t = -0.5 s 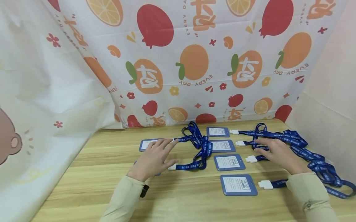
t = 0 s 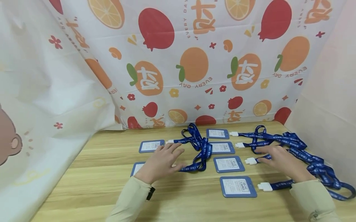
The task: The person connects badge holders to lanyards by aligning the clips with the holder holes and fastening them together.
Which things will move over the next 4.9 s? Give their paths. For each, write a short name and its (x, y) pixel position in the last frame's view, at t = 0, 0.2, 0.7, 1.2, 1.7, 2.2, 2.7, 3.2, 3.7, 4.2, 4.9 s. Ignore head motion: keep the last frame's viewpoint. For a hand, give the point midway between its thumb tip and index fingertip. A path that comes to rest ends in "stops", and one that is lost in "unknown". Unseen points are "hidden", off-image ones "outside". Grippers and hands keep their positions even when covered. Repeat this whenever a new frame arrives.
left hand: (175, 158) (180, 162) (195, 168) (207, 178) (217, 183) (217, 188) (217, 191) (215, 194) stops
right hand: (248, 157) (249, 161) (254, 170) (253, 181) (253, 185) (258, 188) (256, 187) (255, 187) (252, 186) (247, 185) (247, 185)

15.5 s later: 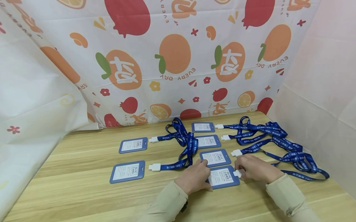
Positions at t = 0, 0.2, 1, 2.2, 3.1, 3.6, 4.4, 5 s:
left hand: (201, 186) (201, 186) (201, 187) (201, 185) (202, 183) (200, 167) (201, 164) (203, 165)
right hand: (230, 177) (230, 177) (232, 178) (230, 176) (230, 177) (231, 163) (227, 155) (228, 153)

